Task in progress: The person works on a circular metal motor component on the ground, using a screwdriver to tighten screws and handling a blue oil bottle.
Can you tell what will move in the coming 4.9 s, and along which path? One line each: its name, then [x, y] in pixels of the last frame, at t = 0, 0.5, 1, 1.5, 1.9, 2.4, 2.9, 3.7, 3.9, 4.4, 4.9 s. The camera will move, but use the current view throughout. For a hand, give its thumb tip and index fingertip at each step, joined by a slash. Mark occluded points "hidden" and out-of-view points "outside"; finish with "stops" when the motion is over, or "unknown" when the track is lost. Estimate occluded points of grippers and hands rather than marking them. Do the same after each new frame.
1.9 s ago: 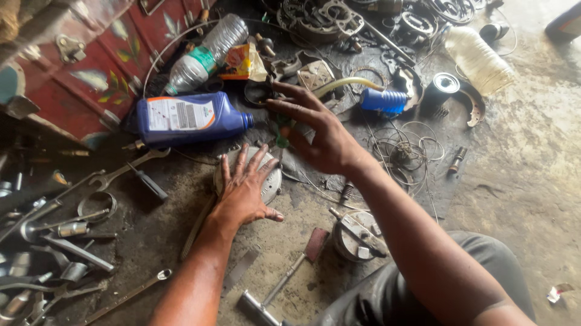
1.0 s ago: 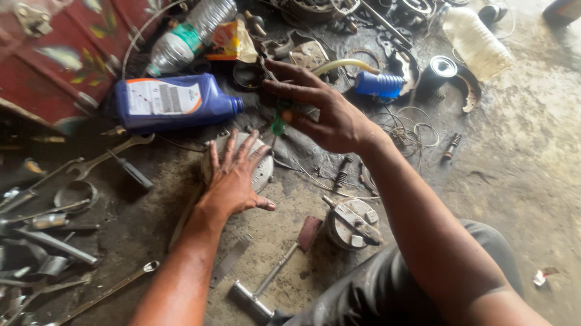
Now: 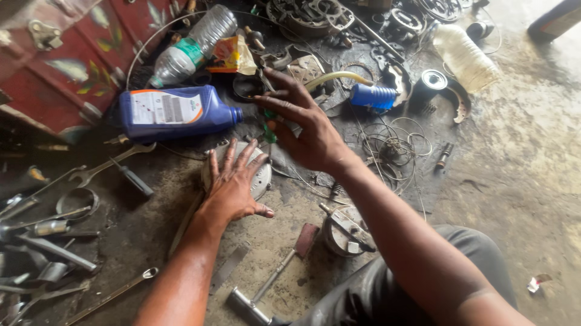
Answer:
left hand: [272, 220]/[263, 154] [272, 220]/[264, 154] [274, 218]/[264, 152] [272, 220]/[265, 153] [272, 221]/[264, 154] [280, 200]/[264, 150] [277, 192]/[259, 142] [276, 194]/[253, 142] [276, 191]/[254, 140] stops
right hand: [265, 126]/[254, 98] [269, 122]/[259, 101] [257, 126]/[264, 94] [272, 126]/[253, 98] [260, 133]/[253, 107] [272, 125]/[257, 105] [259, 130]/[255, 101] [255, 104]/[266, 131] [265, 98]/[273, 124] [274, 81]/[266, 101] [255, 100]/[271, 125]

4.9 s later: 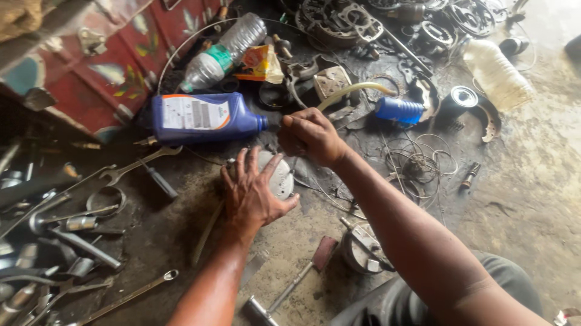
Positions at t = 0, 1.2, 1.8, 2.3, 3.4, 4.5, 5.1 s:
green-handled screwdriver: [298, 148] [307, 147] [296, 167] [297, 175] stops
left hand: [296, 204]/[278, 154] [298, 198]/[292, 183] [298, 199]/[292, 189] stops
right hand: [288, 117]/[301, 142] [294, 158]/[301, 119] [290, 173]/[281, 145] [297, 176]/[283, 148] [286, 175]/[272, 131] [289, 181]/[278, 144] [292, 175]/[280, 142]

